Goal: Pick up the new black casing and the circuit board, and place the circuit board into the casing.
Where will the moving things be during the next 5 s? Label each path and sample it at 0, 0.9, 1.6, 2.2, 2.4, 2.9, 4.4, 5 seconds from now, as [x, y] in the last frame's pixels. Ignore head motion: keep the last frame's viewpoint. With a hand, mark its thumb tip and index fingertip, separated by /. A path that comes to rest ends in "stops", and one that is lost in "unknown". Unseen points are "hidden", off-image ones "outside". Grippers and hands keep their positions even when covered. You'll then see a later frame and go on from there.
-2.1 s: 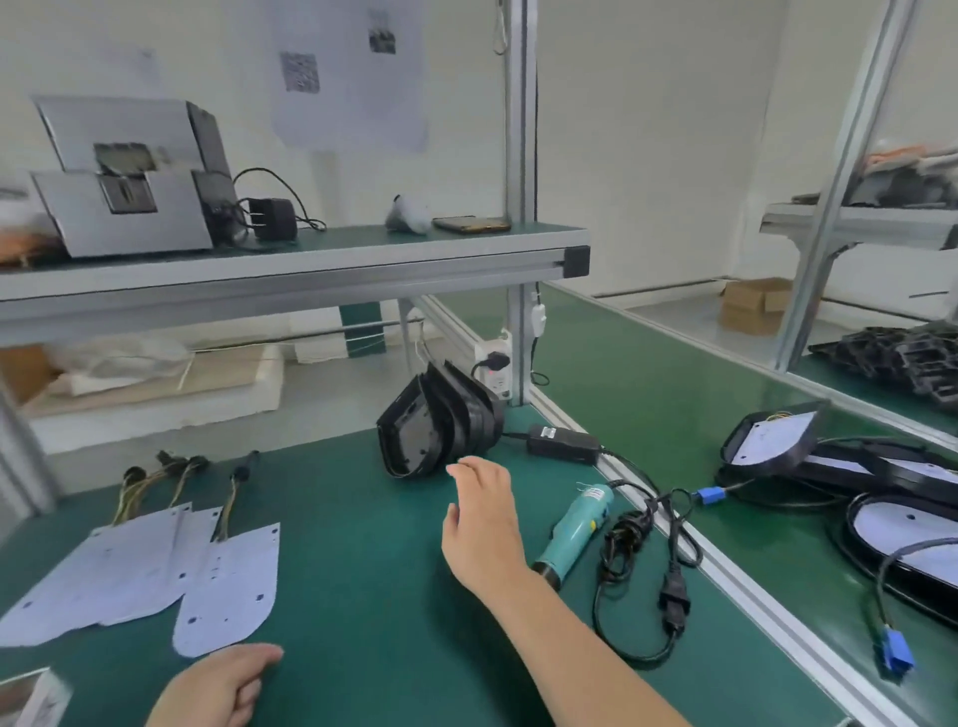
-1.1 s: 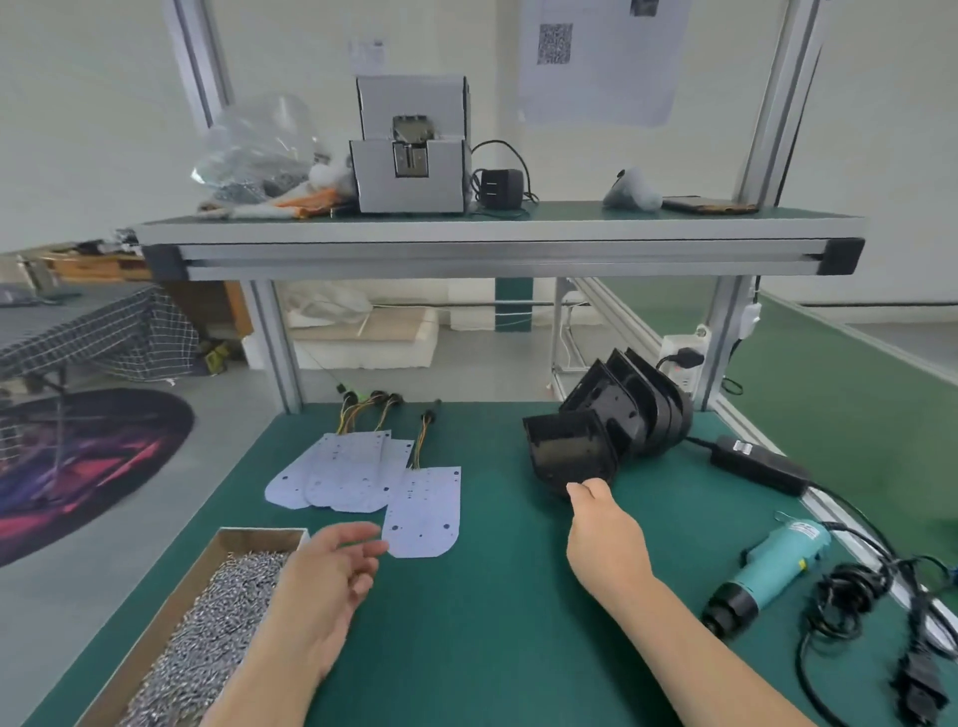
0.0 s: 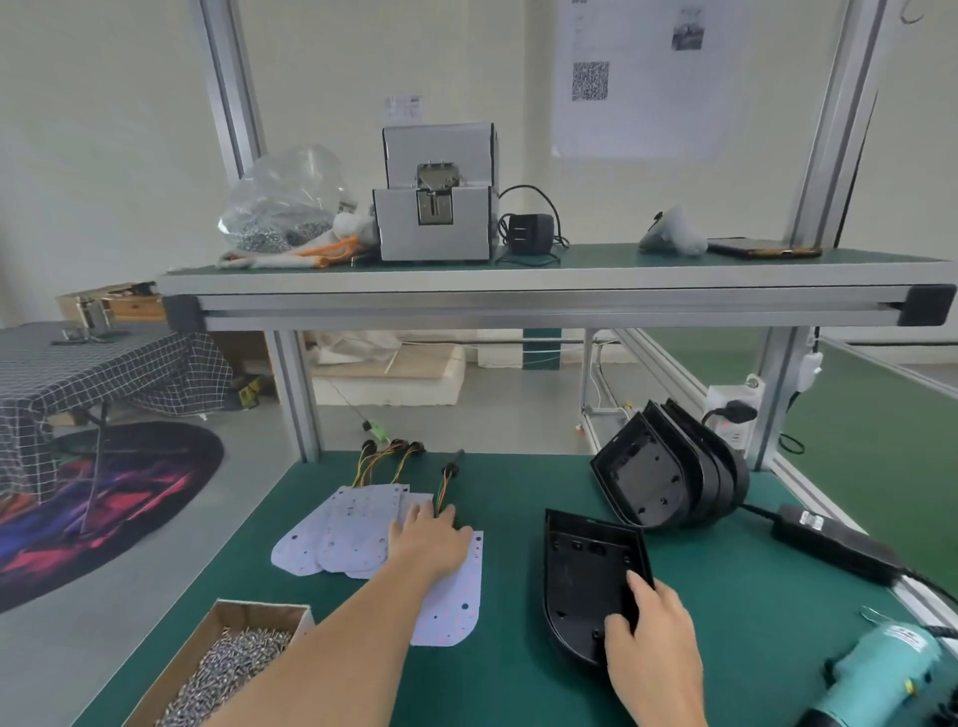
black plastic casing: [594, 585] [598, 667] outside hidden hidden hidden outside [553, 704]
white LED circuit board with cable: [449, 589] [505, 695] [484, 651] [435, 596] [488, 605] outside outside [416, 678]
left hand: [460, 525]/[449, 505] [486, 606]/[475, 592] [498, 535]/[530, 538] [372, 425]/[368, 399] [438, 540]/[455, 535] [510, 640]/[520, 644] [483, 582]/[507, 577] [393, 537]/[427, 524]
right hand: [620, 609]/[634, 564] [622, 674]/[626, 618] outside/[607, 668] [638, 586]/[627, 601] [674, 547]/[665, 576] [662, 550]/[658, 568] [617, 536]/[562, 519] [644, 613]/[671, 640]

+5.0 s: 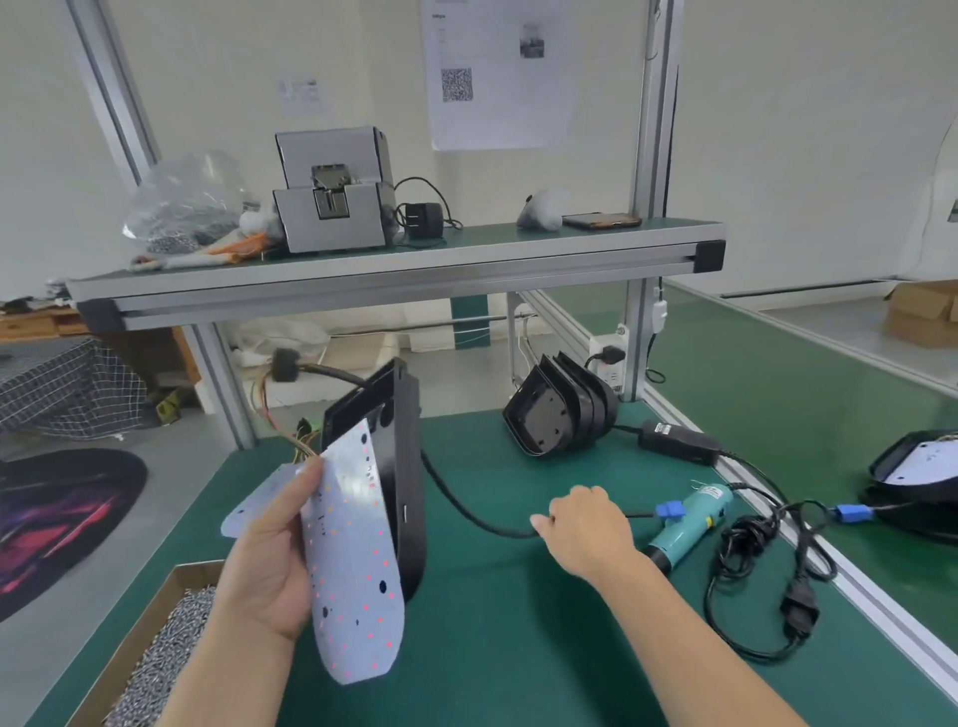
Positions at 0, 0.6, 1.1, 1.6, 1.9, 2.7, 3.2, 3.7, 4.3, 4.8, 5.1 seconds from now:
black plastic casing: [392, 465] [433, 449] [370, 467] [399, 475] [412, 472] [472, 488] [465, 493] [465, 497] [440, 495] [426, 504] [433, 517]
white LED circuit board with cable: [352, 555] [380, 561] [368, 592] [396, 589] [399, 586] [428, 586] [404, 583] [422, 585] [390, 585] [396, 572] [422, 543]
left hand: [323, 462]/[351, 454] [352, 450]/[381, 455] [362, 481]/[360, 504] [406, 494]/[388, 525] [408, 497]/[390, 529] [447, 531]/[435, 531] [430, 520]/[416, 528] [447, 527]/[430, 536] [408, 533]/[397, 539] [409, 512]/[415, 504] [438, 507]/[424, 511]
right hand: [535, 507]/[559, 524] [467, 510]/[455, 532] [492, 405]/[474, 387] [453, 457]/[423, 437] [456, 455]/[447, 448] [468, 472]/[458, 449] [464, 487]/[435, 463] [459, 483]/[448, 476] [480, 413]/[465, 480] [423, 503]/[433, 466] [440, 491]/[450, 480]

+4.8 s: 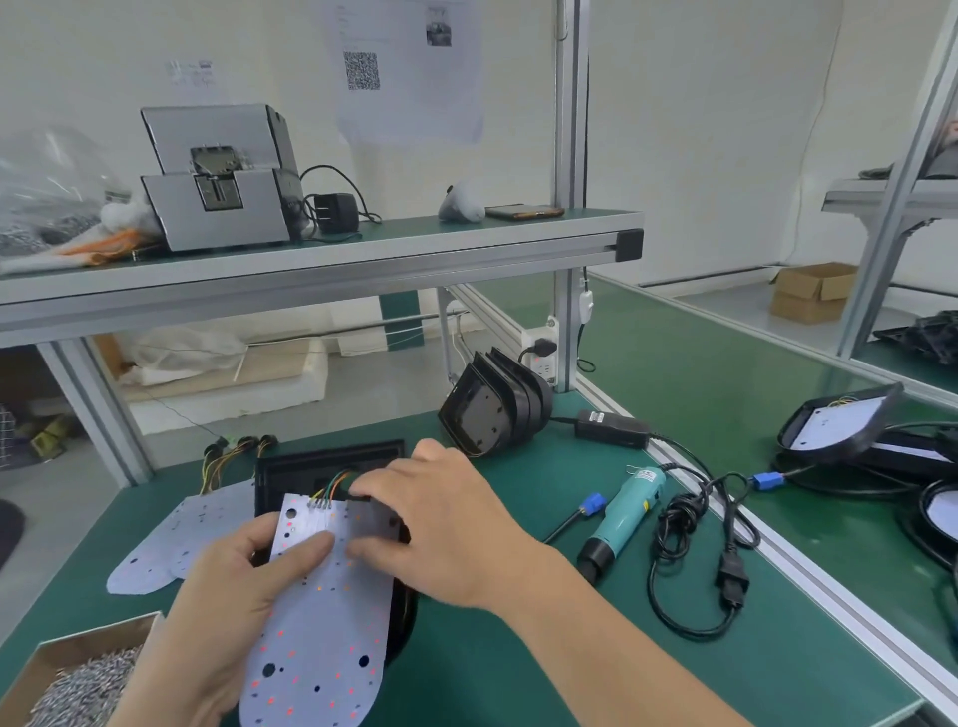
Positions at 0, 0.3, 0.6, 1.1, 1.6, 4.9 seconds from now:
black plastic casing: [337, 547] [340, 561] [347, 588] [340, 575] [365, 583] [304, 625]
white LED circuit board with cable: [322, 615] [351, 577] [356, 539] [340, 582] [368, 591] hidden
left hand: [333, 543]/[341, 531] [365, 534]/[353, 538] [335, 530]/[341, 534] [313, 494]/[309, 504] [356, 536]/[340, 520] [298, 556]/[324, 448]
right hand: [349, 530]/[360, 485] [368, 513]/[379, 500] [380, 461]/[392, 455] [432, 452]/[398, 411] [394, 530]/[403, 534] [306, 522]/[327, 545]

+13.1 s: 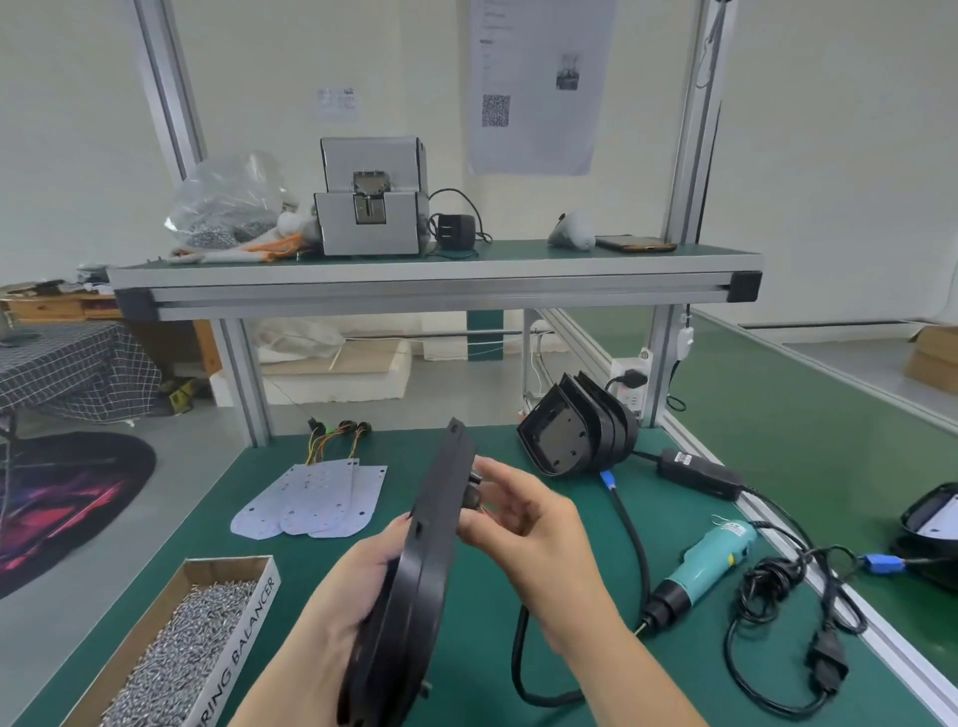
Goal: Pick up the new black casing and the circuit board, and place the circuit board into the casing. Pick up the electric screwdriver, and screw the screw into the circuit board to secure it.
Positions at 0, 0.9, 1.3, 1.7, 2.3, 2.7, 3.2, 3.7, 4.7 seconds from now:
black plastic casing: [415, 577] [474, 614] [508, 620] [493, 622] [491, 623] [492, 623] [487, 622] stops
white LED circuit board with cable: hidden [471, 616] [503, 624] [490, 626] [488, 626] [489, 626] [486, 629] [495, 644] [495, 644]
teal electric screwdriver: [700, 571] [700, 571] [700, 571] [700, 571] [700, 571] [700, 571] [700, 571] [699, 565] [610, 450]
handful of small silver screws: hidden hidden hidden hidden [189, 631] [178, 612] [327, 606] [481, 600] [486, 604]
left hand: [422, 533]/[431, 555] [471, 534]/[450, 496] [350, 557]/[357, 558] [197, 654]/[176, 656] [186, 654]/[196, 644] [173, 627]/[173, 613] [474, 554]/[475, 551] [505, 571]/[517, 568] [509, 579]/[519, 573]
right hand: [451, 517]/[461, 481] [494, 545]/[490, 529] [529, 568]/[532, 555] [526, 575]/[517, 565] [521, 576]/[516, 581] [523, 575]/[522, 582] [508, 576]/[508, 574] [660, 568]/[724, 577] [572, 428]/[584, 428]

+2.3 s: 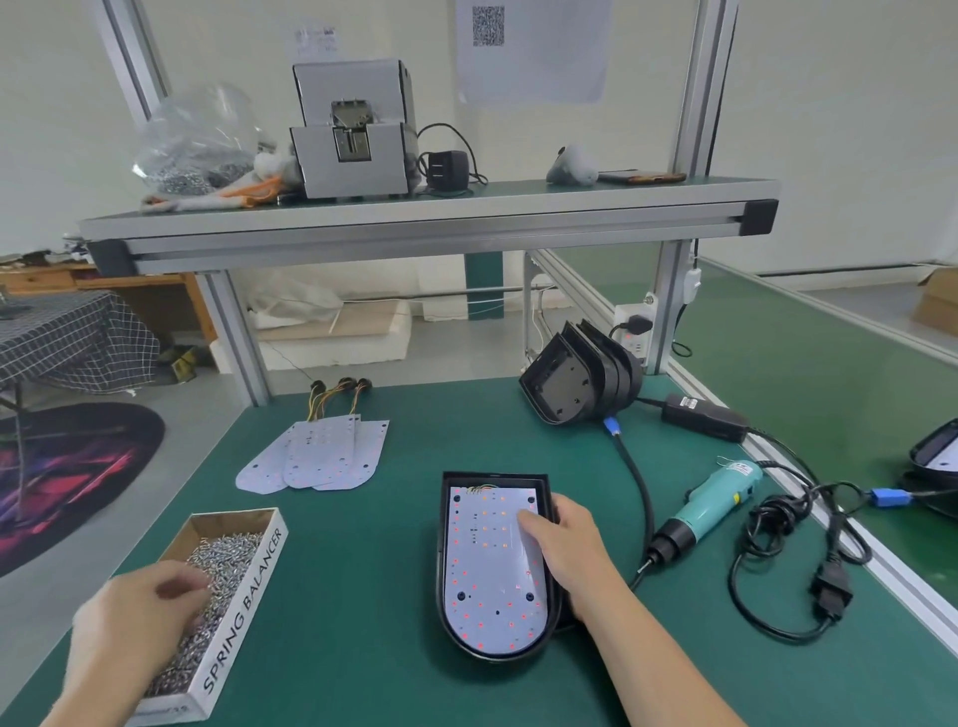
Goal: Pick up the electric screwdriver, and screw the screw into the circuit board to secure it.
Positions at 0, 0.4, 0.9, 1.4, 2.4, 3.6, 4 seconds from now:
teal electric screwdriver: [707, 510] [707, 510] [707, 510] [704, 504] [616, 390] [607, 399] [611, 399]
handful of small silver screws: [201, 582] [188, 565] [334, 554] [487, 544] [492, 547] [512, 520] [512, 513]
left hand: [200, 603]/[208, 593] [184, 578]/[183, 566] [477, 499]/[479, 496] [510, 515]/[521, 512] stops
right hand: [526, 520]/[521, 525] [528, 519]/[527, 526] [512, 520]/[513, 519] [665, 508]/[729, 516] [575, 370]/[588, 370] [570, 378]/[581, 392] [574, 372]/[585, 384]

